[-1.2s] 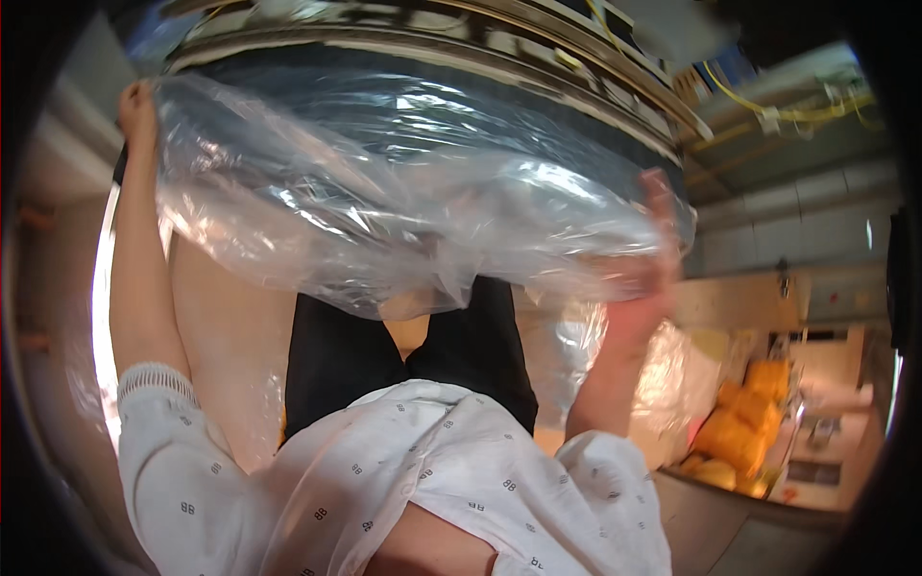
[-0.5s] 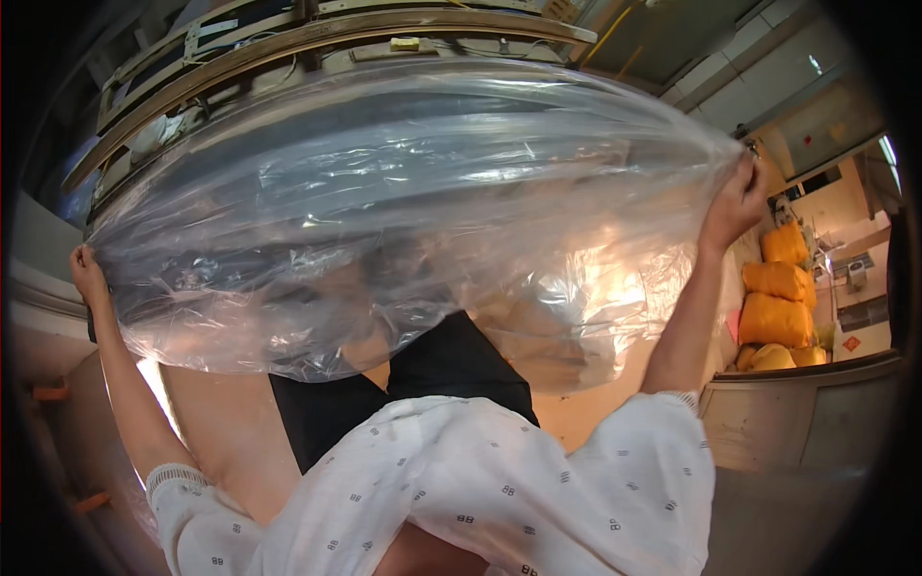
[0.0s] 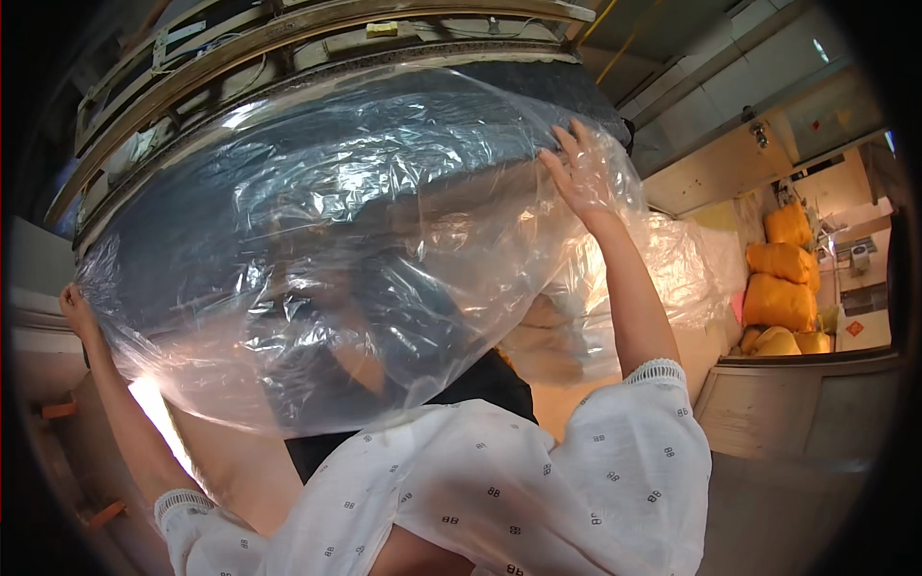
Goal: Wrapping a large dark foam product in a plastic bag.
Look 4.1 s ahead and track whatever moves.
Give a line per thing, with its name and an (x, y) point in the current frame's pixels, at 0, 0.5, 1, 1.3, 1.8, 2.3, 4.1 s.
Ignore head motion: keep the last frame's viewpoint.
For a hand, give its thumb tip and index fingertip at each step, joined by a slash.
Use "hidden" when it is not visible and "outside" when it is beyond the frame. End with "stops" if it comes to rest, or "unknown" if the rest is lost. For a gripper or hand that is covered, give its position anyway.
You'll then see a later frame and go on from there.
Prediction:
large clear plastic bag: (353, 245) (322, 261) (312, 279) (310, 292) (310, 290) (298, 280) (333, 219)
left hand: (71, 283)/(69, 284) (65, 297)/(62, 298) (63, 295)/(63, 297) (55, 296)/(54, 302) unknown
right hand: (548, 153)/(564, 128) (544, 112)/(544, 110) (516, 167)/(510, 171) (497, 181)/(492, 187) (486, 167)/(498, 174) (519, 74)/(515, 68) (554, 91)/(557, 92)

